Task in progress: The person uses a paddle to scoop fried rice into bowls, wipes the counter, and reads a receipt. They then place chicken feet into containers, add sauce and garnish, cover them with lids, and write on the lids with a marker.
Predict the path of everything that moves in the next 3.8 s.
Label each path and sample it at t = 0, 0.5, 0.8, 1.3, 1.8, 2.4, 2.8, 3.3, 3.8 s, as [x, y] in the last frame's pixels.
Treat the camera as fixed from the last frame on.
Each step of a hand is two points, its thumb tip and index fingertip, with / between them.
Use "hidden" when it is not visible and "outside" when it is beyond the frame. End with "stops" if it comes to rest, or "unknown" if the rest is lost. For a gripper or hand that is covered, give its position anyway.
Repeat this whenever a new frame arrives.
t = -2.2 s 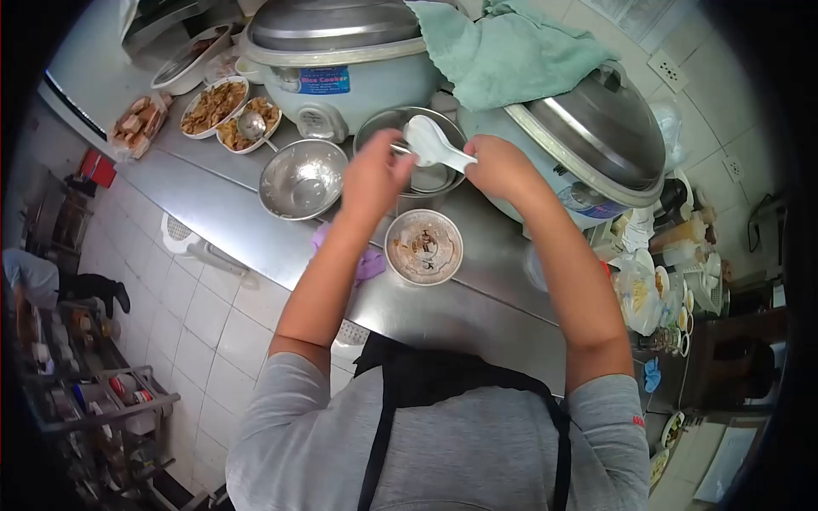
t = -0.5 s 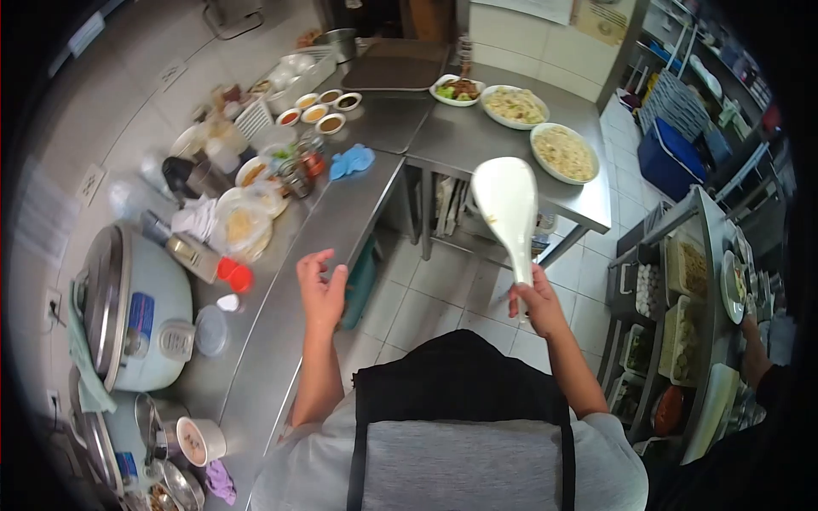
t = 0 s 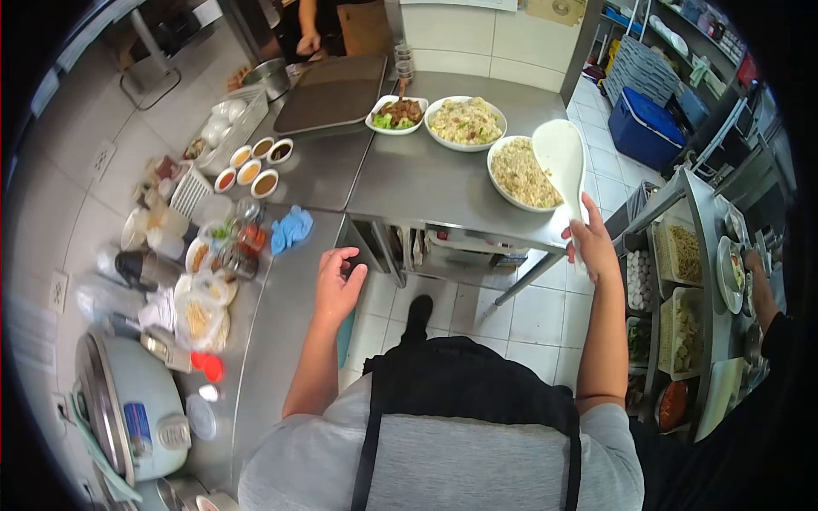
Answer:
white plastic rice paddle: [565, 176] [502, 101] [473, 100] [473, 98] [468, 82] [463, 100] [478, 79] [477, 82] [471, 95]
left hand: [363, 270]/[356, 253] [414, 167]/[414, 161] [442, 146]/[435, 145] [446, 140]/[438, 140] [441, 130]/[440, 135] [451, 136]/[451, 142] [438, 127]/[437, 131] stops
right hand: [575, 225]/[583, 197] [523, 127]/[520, 110] [499, 123]/[489, 108] [506, 117]/[493, 104] [506, 97]/[490, 87] [502, 128]/[491, 113] [517, 101]/[506, 89] [506, 102]/[496, 89] [504, 114]/[493, 103]

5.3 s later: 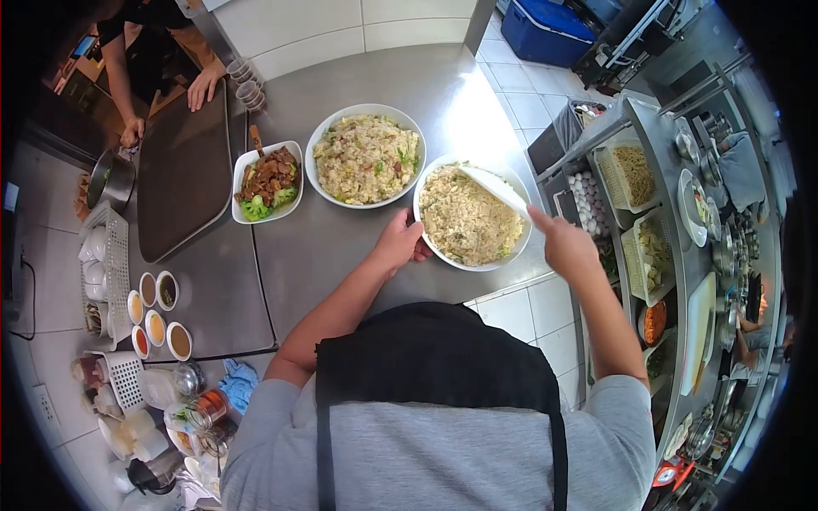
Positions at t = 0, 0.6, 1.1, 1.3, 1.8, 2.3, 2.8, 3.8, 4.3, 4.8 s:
white plastic rice paddle: [496, 189] [474, 197] [505, 235] [519, 201] [495, 227] outside outside outside stops
blue cleaning cloth: [238, 385] [238, 385] [238, 385] [238, 385] [238, 385] [238, 385] [238, 385] [238, 385] [257, 390] [393, 293]
left hand: [423, 223]/[423, 212] [421, 224]/[422, 212] [419, 222]/[420, 211] [417, 223]/[412, 213] [465, 341]/[448, 318] outside outside outside [216, 488]/[208, 483] [245, 333]/[240, 321]
right hand: [557, 238]/[533, 211] [553, 219]/[518, 203] [566, 240]/[543, 236] [566, 236]/[551, 218] [493, 287]/[469, 251] [257, 438]/[229, 419] [244, 391]/[232, 367] [260, 338]/[257, 335] [270, 400]/[262, 404] [412, 315]/[405, 310]

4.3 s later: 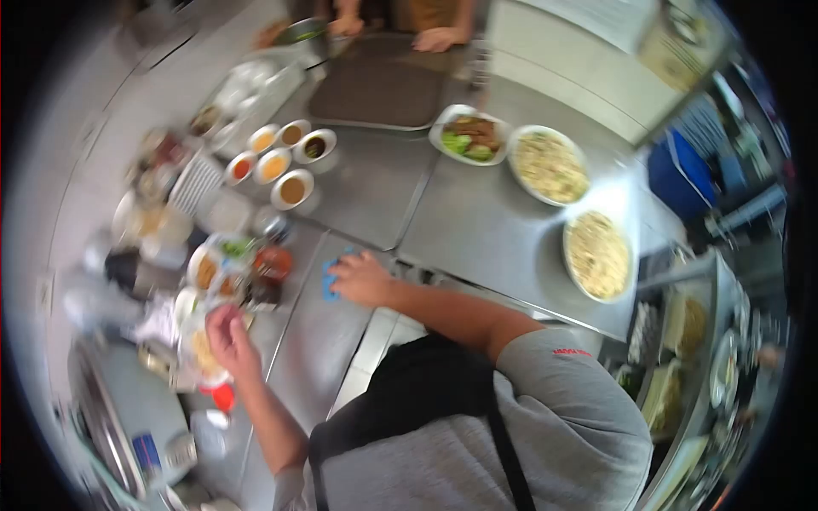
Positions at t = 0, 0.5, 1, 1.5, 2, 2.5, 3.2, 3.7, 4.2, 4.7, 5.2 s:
white bowl of fried rice with lettuce and meat bits: [548, 165] [548, 165] [548, 165] [550, 168] [528, 173] [480, 213] [479, 191] [470, 198] [400, 161] [389, 156] [385, 157]
square white dish of beef and broccoli: [469, 135] [469, 135] [469, 135] [469, 135] [469, 135] [469, 135] [469, 135] [469, 135] [469, 135] [479, 106] [468, 134]
blue cleaning cloth: [335, 278] [521, 274] [528, 267] [529, 261] [523, 258] [495, 149] [536, 200] [525, 208] [488, 177] [485, 143] [490, 177]
left hand: [231, 320]/[226, 309] [402, 213]/[399, 203] [463, 144]/[472, 151] [515, 138]/[512, 146] [495, 152]/[494, 153] [448, 176]/[446, 186] [427, 187]/[426, 190] [424, 179]/[429, 191] [366, 182]/[377, 188] [357, 180]/[372, 186] [356, 177]/[362, 191]
right hand: [347, 292]/[335, 291] [529, 295]/[528, 288] [534, 287]/[533, 281] [526, 284]/[534, 275] [527, 268]/[533, 258] [492, 149]/[489, 139] [529, 188]/[536, 193] [525, 185]/[523, 194] [487, 146]/[485, 161] [489, 119]/[482, 130] [493, 154]/[486, 167]

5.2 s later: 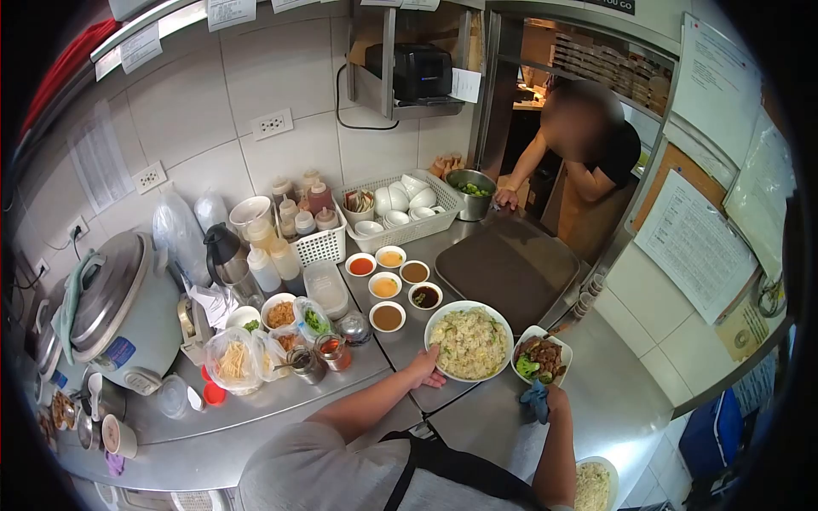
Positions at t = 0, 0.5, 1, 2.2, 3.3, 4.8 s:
blue cleaning cloth: [536, 400] [531, 408] [522, 438] [515, 431] [368, 402] [368, 402]
printed paper receipt: [465, 86] [465, 86] [465, 86] hidden [285, 417] [282, 424]
left hand: [438, 344]/[435, 355] [431, 336]/[423, 345] [432, 79]/[422, 70] [376, 102]/[379, 106] [262, 431]/[259, 427] [269, 447]/[261, 428]
right hand: [549, 384]/[537, 391] [540, 389]/[531, 403] [517, 443]/[527, 432] [522, 448]/[526, 440] [288, 429]/[294, 425] [287, 442]/[277, 438]

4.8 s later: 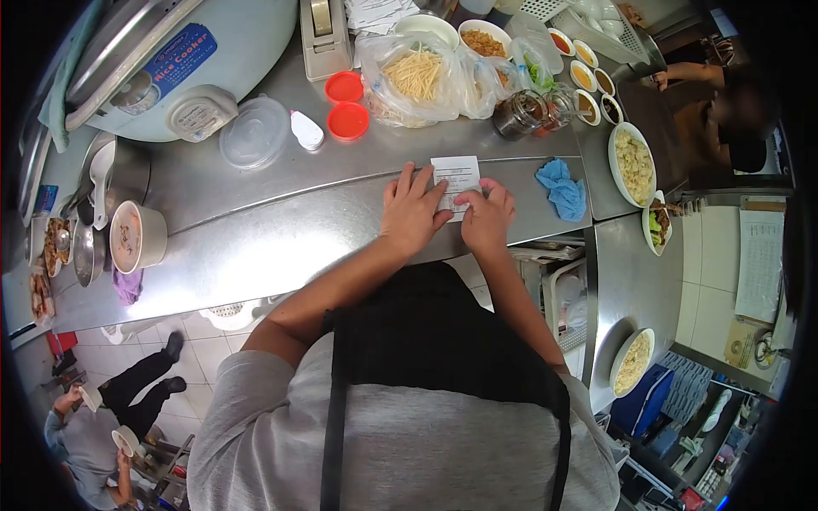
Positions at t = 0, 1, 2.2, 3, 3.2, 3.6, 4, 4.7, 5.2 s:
left hand: [447, 215]/[444, 185] [445, 222]/[441, 187] [452, 221]/[432, 171] [447, 162]/[432, 143] [455, 170]/[439, 148] [473, 169]/[471, 146] [474, 167]/[472, 148] [463, 196]/[464, 180] [203, 249]/[191, 250]
right hand: [471, 211]/[460, 203] [478, 217]/[475, 201] [474, 196]/[483, 196] unknown

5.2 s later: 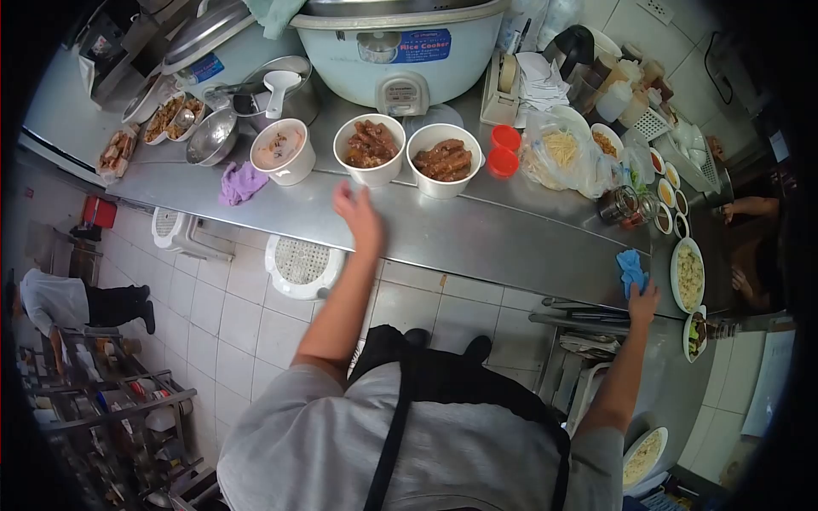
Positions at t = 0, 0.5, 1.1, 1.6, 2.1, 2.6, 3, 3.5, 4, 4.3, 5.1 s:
blue cleaning cloth: [631, 271] [594, 272] [523, 238] [538, 248] [520, 265] [551, 245] [557, 254] [519, 206] [530, 206] [546, 207] [506, 196]
white paper tub of chicken feet: [371, 147] [357, 185] [479, 253] [482, 240] [487, 217] [504, 239] [510, 239] [512, 241] [515, 240] [523, 238] [523, 238]
left hand: [362, 188]/[343, 186] [330, 180]/[333, 185] [461, 234]/[450, 218] [463, 220]/[458, 218] [462, 201]/[450, 199] [506, 207]/[507, 191] [491, 203]/[488, 201] [502, 204]/[500, 200] [500, 204]/[497, 205] [497, 208]/[493, 207] [500, 206]/[490, 207]
right hand: [634, 285]/[647, 280] [565, 270]/[573, 256] [510, 211]/[508, 207] [535, 224]/[533, 218] [526, 245]/[523, 238] [542, 215]/[536, 211] [556, 234]/[551, 228] [529, 205]/[529, 201] [532, 206]/[534, 197] [546, 208]/[547, 204] [518, 198]/[519, 192]

